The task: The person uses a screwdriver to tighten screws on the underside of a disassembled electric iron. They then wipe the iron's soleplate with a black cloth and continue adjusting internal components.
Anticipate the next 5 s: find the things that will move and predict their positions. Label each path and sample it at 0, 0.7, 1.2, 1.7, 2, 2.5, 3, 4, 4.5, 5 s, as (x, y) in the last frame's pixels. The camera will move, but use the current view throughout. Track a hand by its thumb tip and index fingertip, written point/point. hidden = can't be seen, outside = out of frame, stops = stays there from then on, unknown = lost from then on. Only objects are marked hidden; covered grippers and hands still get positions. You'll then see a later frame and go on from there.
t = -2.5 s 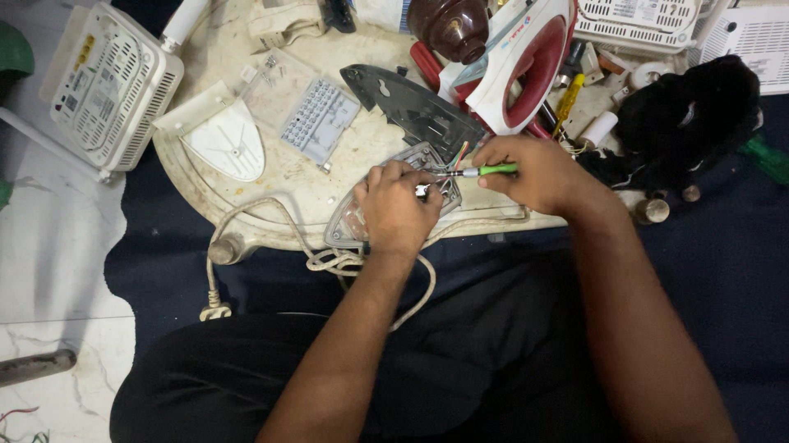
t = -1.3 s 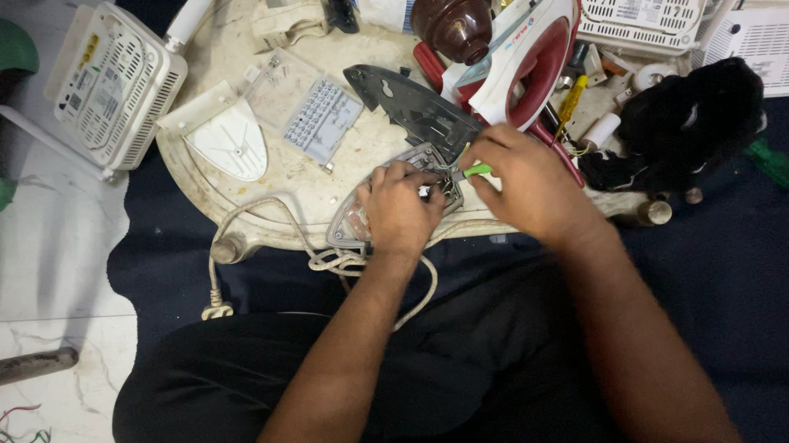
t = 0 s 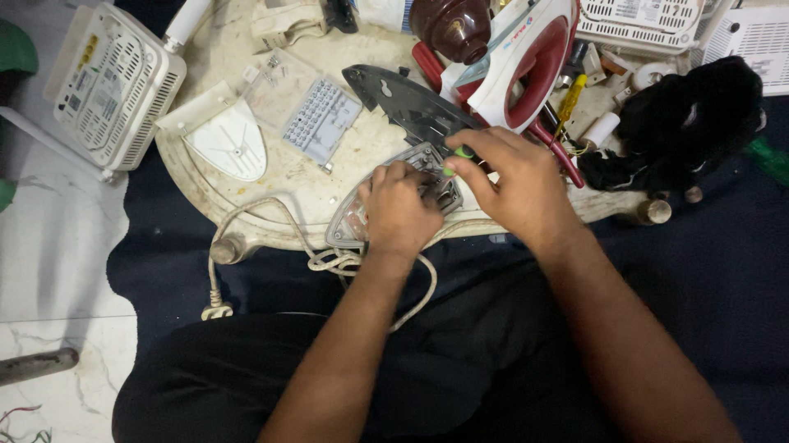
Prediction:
green-handled screwdriver: (451, 167) (455, 165) (455, 164) (448, 165) (439, 168) (435, 162) (439, 160) (444, 167) (437, 168) (455, 160)
right hand: (447, 163)/(454, 140) (457, 156)/(464, 136) (458, 154)/(464, 134) (442, 168)/(454, 140) (442, 166)/(442, 128) (445, 163)/(441, 141) (448, 157)/(437, 134) (449, 148)/(441, 123) (442, 154)/(432, 136) (470, 137)/(464, 110)

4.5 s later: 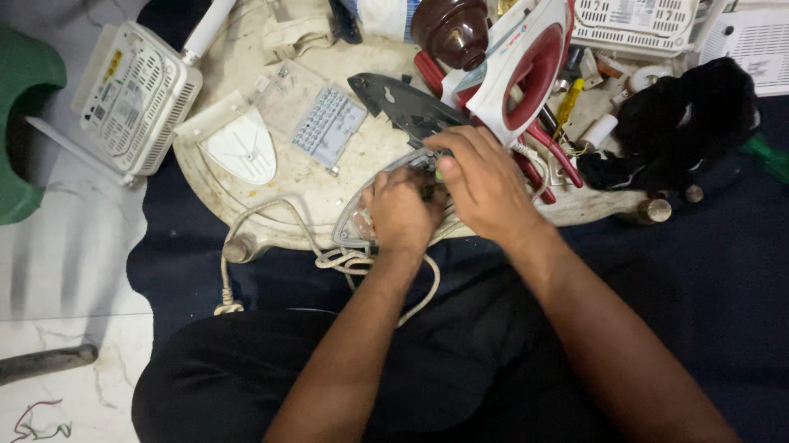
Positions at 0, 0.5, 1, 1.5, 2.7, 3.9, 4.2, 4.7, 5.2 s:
green-handled screwdriver: (440, 172) (458, 165) (438, 165) (444, 169) (447, 168) (470, 172) (450, 160) (459, 166) (449, 163)
left hand: (439, 194)/(433, 184) (438, 195)/(437, 184) (441, 194)/(432, 192) (444, 195)/(435, 186) (425, 194)/(434, 175) stops
right hand: (445, 160)/(435, 142) (472, 144)/(466, 117) (449, 166)/(436, 141) (449, 168)/(439, 148) (461, 153)/(453, 131) (452, 147)/(437, 119) (456, 146)/(442, 117) (448, 140)/(463, 142) (442, 140)/(449, 131)

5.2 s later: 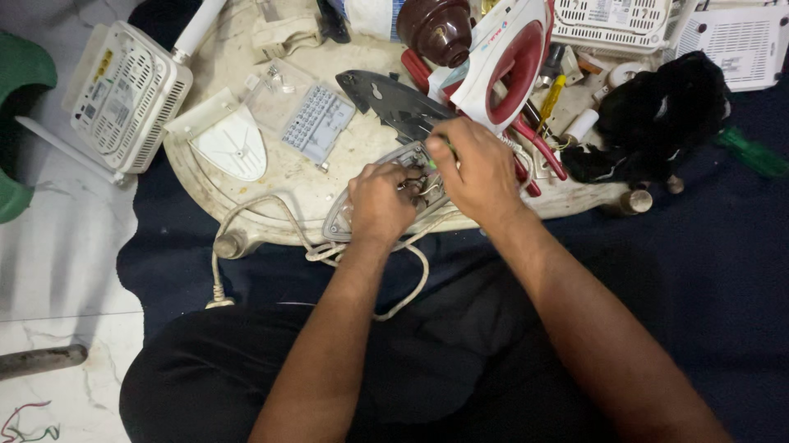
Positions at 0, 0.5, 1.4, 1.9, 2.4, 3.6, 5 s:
right hand: (429, 137)/(435, 129) (438, 136)/(429, 120) (441, 133)/(447, 125) (433, 154)/(448, 133) (433, 147)/(437, 130) (445, 144)/(444, 126) (438, 150)/(453, 135)

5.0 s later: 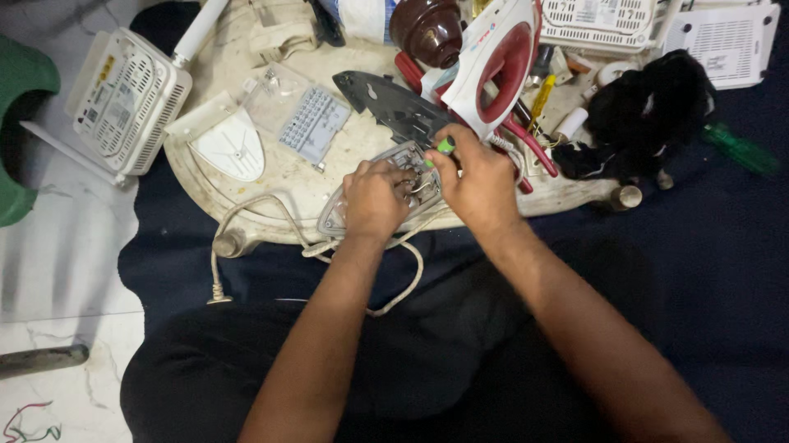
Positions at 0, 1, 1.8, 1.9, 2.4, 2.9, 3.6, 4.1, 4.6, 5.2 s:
green-handled screwdriver: (435, 156) (445, 150) (474, 163) (471, 164) (472, 161) (455, 186) (456, 187) (485, 144) (479, 146) (476, 147)
grey metal iron soleplate assembly: (378, 192) (378, 189) (379, 186) (377, 187) (376, 188) (377, 187) (387, 182) (405, 185) (402, 185) (398, 186)
left hand: (407, 190)/(414, 177) (405, 185)/(411, 173) (414, 192)/(417, 175) (419, 192)/(417, 169) (427, 200)/(419, 163) (421, 189)/(422, 180) (414, 190)/(416, 142) (414, 201)/(434, 158) stops
right hand: (429, 152)/(443, 136) (430, 150)/(450, 141) (483, 145)/(486, 144) (481, 148)/(484, 144) (484, 140)/(488, 136) (460, 164)/(453, 156) (448, 158)/(446, 149) (520, 114)/(513, 105) (514, 116)/(508, 106) (512, 118)/(504, 110)

